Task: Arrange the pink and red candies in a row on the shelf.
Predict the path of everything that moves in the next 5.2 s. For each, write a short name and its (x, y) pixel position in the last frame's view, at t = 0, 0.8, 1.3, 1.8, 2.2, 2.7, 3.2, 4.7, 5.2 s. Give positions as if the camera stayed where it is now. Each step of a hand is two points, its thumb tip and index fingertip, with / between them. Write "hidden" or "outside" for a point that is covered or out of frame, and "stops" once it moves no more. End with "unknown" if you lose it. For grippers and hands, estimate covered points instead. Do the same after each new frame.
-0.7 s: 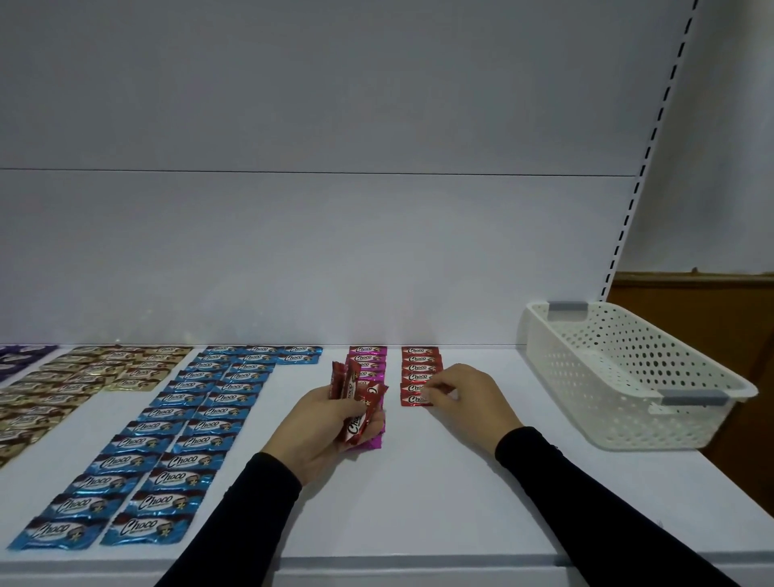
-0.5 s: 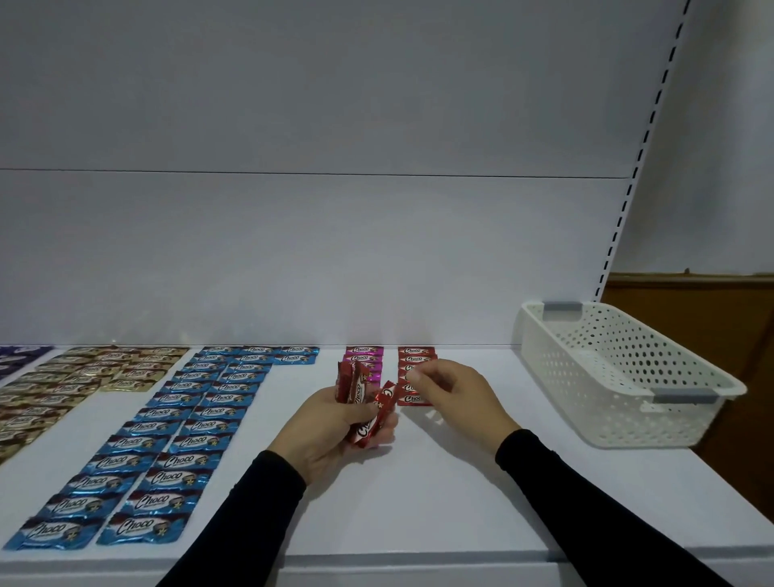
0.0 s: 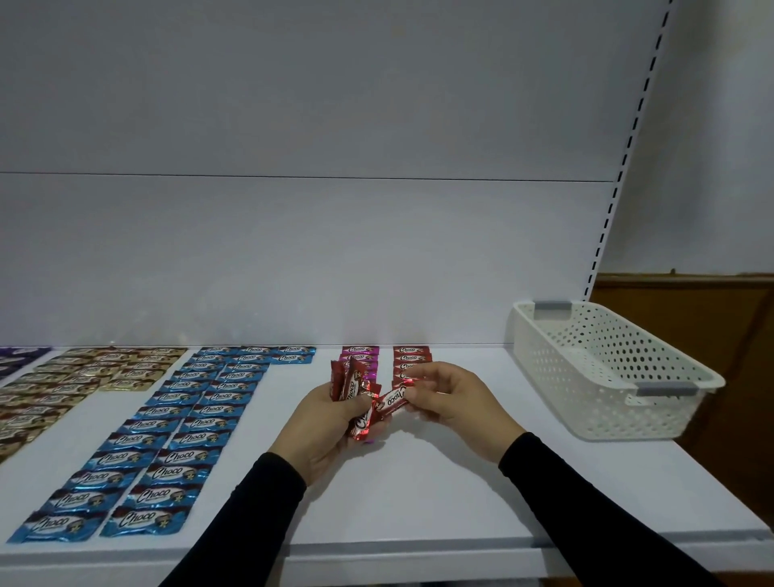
red Choco candy bar: (393, 399) (417, 420) (412, 412) stops
red Choco candy bar: hidden (353, 417) (347, 416) (353, 411) (383, 412) (415, 427) (414, 436) hidden (412, 426)
red Choco candy bar: hidden hidden hidden hidden (366, 391) (340, 403) (339, 400) (389, 424) (411, 438)
red Choco candy bar: (339, 380) (327, 381) (320, 381) (326, 383) (343, 390) (324, 384) (322, 382) (350, 408) (358, 411)
left hand: (367, 401)/(375, 396) (358, 403)/(367, 399) (350, 402)/(359, 396) (353, 417)/(361, 403) (381, 418)/(384, 407) (346, 392)/(359, 401) (343, 390)/(357, 397) (374, 423)/(385, 424) (373, 418)/(380, 429)
right hand: (404, 394)/(403, 376) (416, 415)/(413, 408) (420, 411)/(419, 413) (418, 404)/(417, 407) (402, 389)/(389, 377) (429, 413)/(434, 406) (421, 430)/(421, 433) (402, 418)/(396, 398) (424, 446)/(416, 433)

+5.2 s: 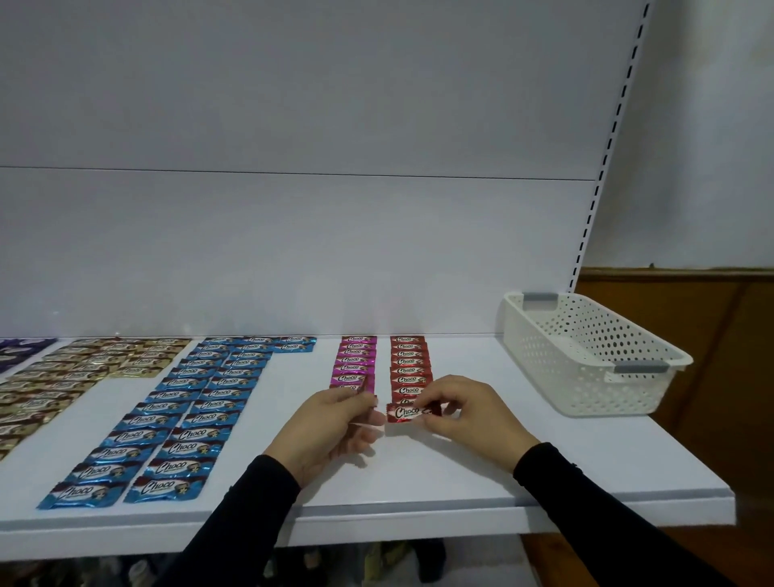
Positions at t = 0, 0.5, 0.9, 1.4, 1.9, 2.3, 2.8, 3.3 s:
red Choco candy bar: (360, 390) (351, 394) (361, 399) (374, 403) (417, 418) (411, 429) (420, 438) (416, 433)
left hand: (375, 395)/(381, 406) (342, 404)/(358, 410) (354, 405)/(363, 403) (367, 415)/(376, 405) (389, 396)/(395, 404) (390, 422)/(393, 431) (332, 435)/(297, 411) (335, 444)/(297, 404)
right hand: (422, 420)/(414, 408) (423, 419)/(422, 422) (421, 415)/(418, 417) (409, 400)/(409, 400) (414, 406)/(401, 391) (414, 438)/(412, 426) (423, 436)/(422, 430) (421, 429)/(419, 433)

